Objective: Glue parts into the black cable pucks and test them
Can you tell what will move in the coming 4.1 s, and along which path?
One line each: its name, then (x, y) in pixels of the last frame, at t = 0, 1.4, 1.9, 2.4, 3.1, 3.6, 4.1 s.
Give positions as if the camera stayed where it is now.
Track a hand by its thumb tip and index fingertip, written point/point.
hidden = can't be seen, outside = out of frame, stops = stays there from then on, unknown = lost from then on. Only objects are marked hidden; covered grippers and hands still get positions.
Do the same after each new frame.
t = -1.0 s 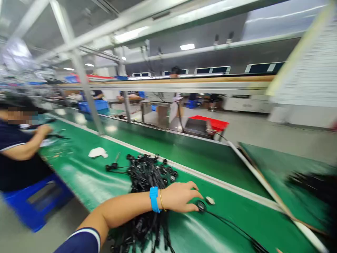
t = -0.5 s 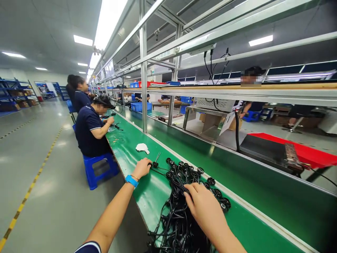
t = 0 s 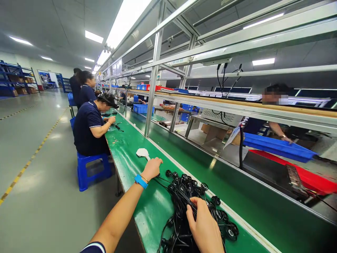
black puck with bundled cable: (182, 196) hidden outside outside hidden hidden hidden
black puck with bundled cable: hidden hidden hidden (176, 192) (169, 185) hidden hidden
left hand: (163, 168)/(164, 163) outside outside (154, 178)/(154, 173) (160, 173)/(152, 163) outside outside

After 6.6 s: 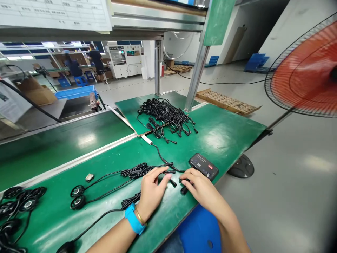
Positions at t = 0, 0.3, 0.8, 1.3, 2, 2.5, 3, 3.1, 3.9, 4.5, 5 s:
left hand: (168, 174)/(170, 168) (169, 178)/(171, 178) (174, 184)/(177, 182) (174, 181)/(176, 181) (175, 182)/(178, 183) (174, 180)/(177, 183) (172, 179)/(177, 181) (171, 180)/(177, 182) (173, 184)/(180, 186) (172, 182)/(177, 183) (171, 180)/(176, 181)

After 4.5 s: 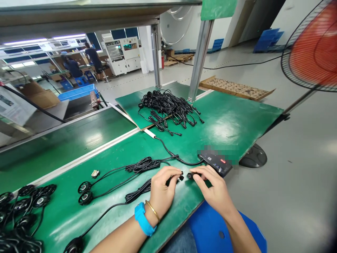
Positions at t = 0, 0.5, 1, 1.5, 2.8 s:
black test lead with connectors: (190, 165) (181, 161) (187, 165) (185, 165) (167, 167)
left hand: (178, 175)/(183, 175) (177, 173)/(182, 174) (178, 170)/(179, 169) (179, 172)/(180, 172) (177, 172)/(182, 172)
right hand: (194, 176)/(191, 171) (197, 170)/(189, 169) (187, 172)/(183, 169) (188, 173)/(187, 173) (196, 173)/(194, 173)

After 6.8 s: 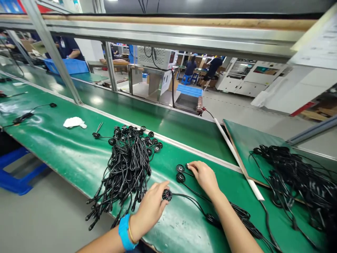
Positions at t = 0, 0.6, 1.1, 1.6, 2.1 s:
black puck with bundled cable: (212, 219) (186, 198) (180, 200) (177, 199) (168, 198)
small white and black part: (188, 166) (196, 184) (187, 189) (183, 196) (169, 194)
left hand: (163, 201)/(170, 183) (170, 202)/(174, 190) (172, 199)/(173, 184) (173, 211)/(177, 197) (174, 206)/(171, 192)
right hand: (188, 165)/(189, 167) (198, 185)/(192, 187) (190, 191)/(187, 192) (185, 198)/(184, 198) (174, 199)/(172, 196)

